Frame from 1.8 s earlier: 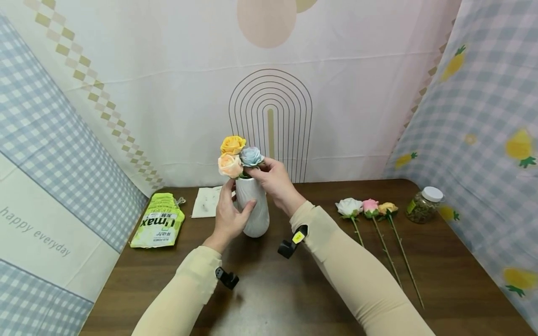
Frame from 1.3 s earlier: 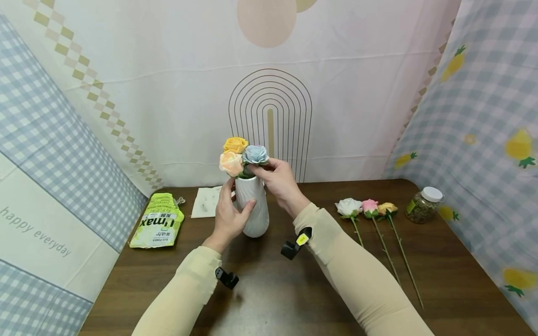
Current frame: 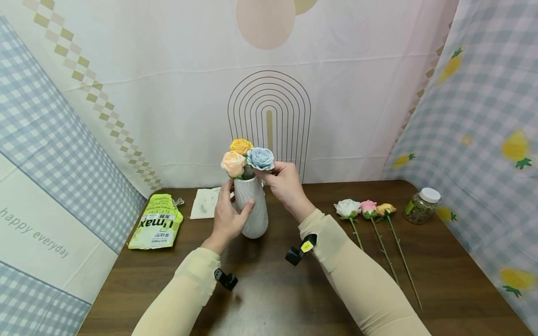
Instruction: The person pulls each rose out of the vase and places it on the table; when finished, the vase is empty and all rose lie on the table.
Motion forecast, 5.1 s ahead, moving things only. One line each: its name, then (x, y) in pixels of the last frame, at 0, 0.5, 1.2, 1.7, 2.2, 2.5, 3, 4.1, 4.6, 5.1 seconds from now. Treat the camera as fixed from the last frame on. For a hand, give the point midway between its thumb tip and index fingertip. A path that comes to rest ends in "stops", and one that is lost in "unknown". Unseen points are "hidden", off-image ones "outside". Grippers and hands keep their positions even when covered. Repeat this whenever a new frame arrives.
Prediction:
light blue rose: (261, 159) (264, 155) (287, 142) (319, 135) (363, 134) (379, 138) (334, 167) (325, 208) stops
right hand: (257, 168) (258, 165) (279, 151) (306, 142) (347, 139) (363, 147) (338, 178) (328, 218) stops

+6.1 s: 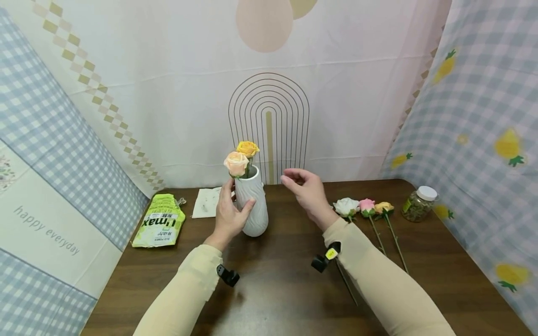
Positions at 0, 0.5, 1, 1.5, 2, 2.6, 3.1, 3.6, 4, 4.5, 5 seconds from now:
yellow rose: (248, 148) (248, 148) (248, 149) (254, 149) (259, 151) (270, 142) (280, 142) (302, 134) (345, 125) (365, 139) (329, 168)
right hand: (285, 176) (258, 164) (247, 166) (250, 164) (256, 164) (264, 157) (270, 156) (287, 146) (328, 134) (351, 149) (328, 180)

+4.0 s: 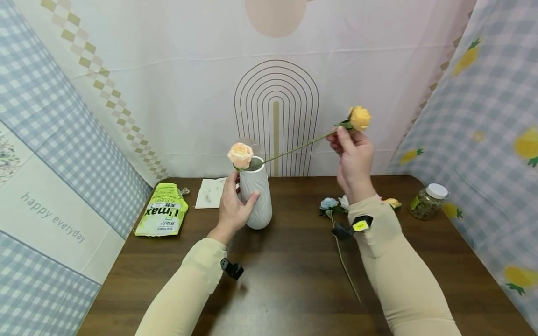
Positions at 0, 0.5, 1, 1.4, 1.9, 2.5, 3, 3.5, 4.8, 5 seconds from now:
yellow rose: (359, 119) (378, 134) (338, 163) (320, 188) (312, 200) (318, 203) stops
right hand: (339, 127) (362, 144) (335, 175) (323, 199) (314, 215) (320, 218) (322, 218) (326, 215) (251, 167) (248, 170)

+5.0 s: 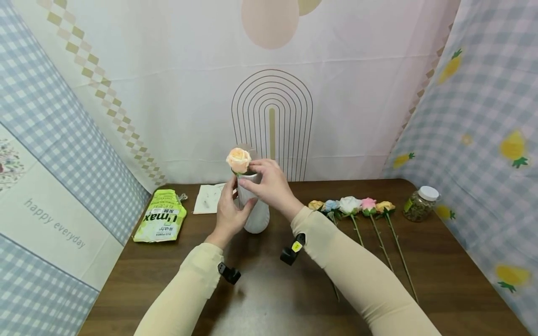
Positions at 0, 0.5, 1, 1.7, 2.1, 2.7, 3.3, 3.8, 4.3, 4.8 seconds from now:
peach rose: (239, 160) (235, 159) (240, 151) (262, 140) (282, 133) (337, 120) (377, 134) (318, 175) (305, 194) (303, 201)
right hand: (245, 174) (243, 175) (246, 165) (258, 159) (271, 151) (313, 136) (358, 148) (317, 191) (305, 211) (302, 217)

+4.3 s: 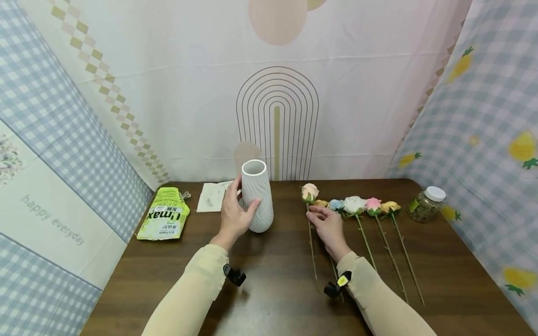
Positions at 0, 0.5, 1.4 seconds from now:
peach rose: (309, 193) (307, 201) (305, 206)
right hand: (310, 210) (307, 217) (306, 223)

